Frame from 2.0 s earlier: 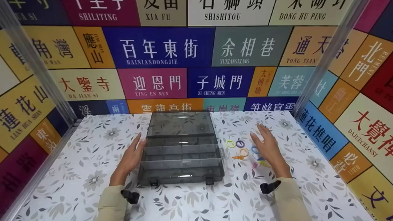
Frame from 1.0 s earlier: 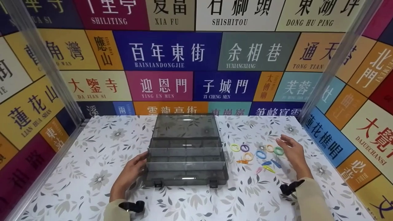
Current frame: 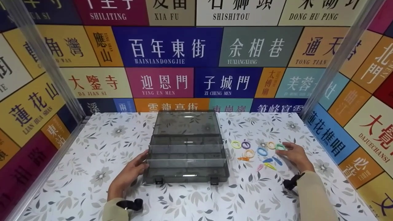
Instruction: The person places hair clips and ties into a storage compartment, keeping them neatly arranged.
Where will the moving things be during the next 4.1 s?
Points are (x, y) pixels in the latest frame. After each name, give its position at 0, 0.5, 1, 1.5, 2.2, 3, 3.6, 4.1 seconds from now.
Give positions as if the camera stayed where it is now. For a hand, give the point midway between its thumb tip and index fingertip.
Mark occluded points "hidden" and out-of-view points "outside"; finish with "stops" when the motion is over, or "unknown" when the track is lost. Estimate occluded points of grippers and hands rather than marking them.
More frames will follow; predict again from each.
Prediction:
green hair tie: (280, 147) (280, 148) (280, 147) (277, 139) (261, 127) (230, 120) (204, 119) (189, 125)
right hand: (283, 144) (283, 145) (283, 144) (280, 137) (262, 125) (232, 118) (207, 118) (193, 125)

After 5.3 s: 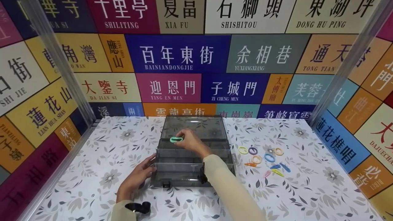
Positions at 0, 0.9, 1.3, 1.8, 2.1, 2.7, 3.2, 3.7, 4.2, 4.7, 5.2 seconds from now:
green hair tie: (176, 139) (170, 141) (169, 142) (170, 150) stops
right hand: (180, 138) (174, 140) (172, 141) (172, 140) (175, 137) (191, 132) (219, 131) (247, 134) (269, 137) (281, 142) (283, 148)

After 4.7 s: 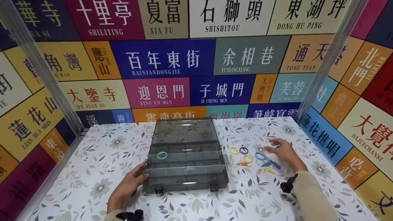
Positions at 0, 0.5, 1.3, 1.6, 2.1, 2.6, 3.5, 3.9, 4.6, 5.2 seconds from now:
pale peach hair tie: (268, 149) (268, 149) (267, 150) (266, 149) (263, 145) (255, 136) (226, 133) (211, 134) (190, 138) (177, 143)
right hand: (270, 140) (273, 145) (270, 148) (269, 148) (267, 143) (256, 134) (229, 132) (215, 132) (193, 136) (181, 142)

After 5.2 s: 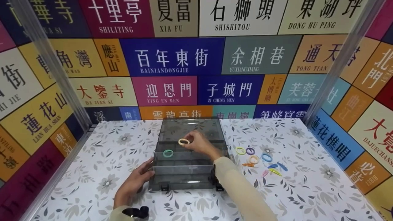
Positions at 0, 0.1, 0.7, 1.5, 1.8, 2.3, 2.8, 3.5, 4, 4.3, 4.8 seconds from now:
pale peach hair tie: (184, 142) (182, 142) (179, 144) (183, 152) stops
right hand: (187, 141) (186, 141) (182, 143) (181, 143) (183, 141) (192, 139) (218, 139) (258, 137) (272, 141) (273, 148) (272, 152)

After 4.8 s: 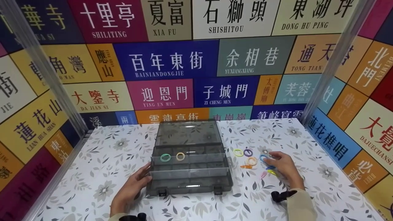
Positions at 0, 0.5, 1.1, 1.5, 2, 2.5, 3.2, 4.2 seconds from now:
blue hair tie: (264, 158) (265, 158) (265, 158) (262, 154) (252, 146) (237, 149) (216, 150) (197, 146)
right hand: (270, 153) (268, 156) (269, 156) (266, 151) (255, 144) (239, 147) (220, 149) (201, 144)

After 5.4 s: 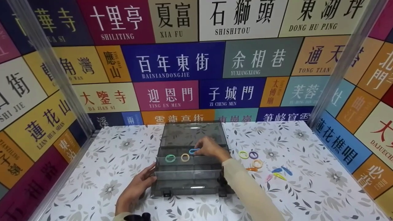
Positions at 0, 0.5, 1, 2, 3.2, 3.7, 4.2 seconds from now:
right hand: (198, 149) (199, 149) (211, 145) (254, 143) (261, 162) stops

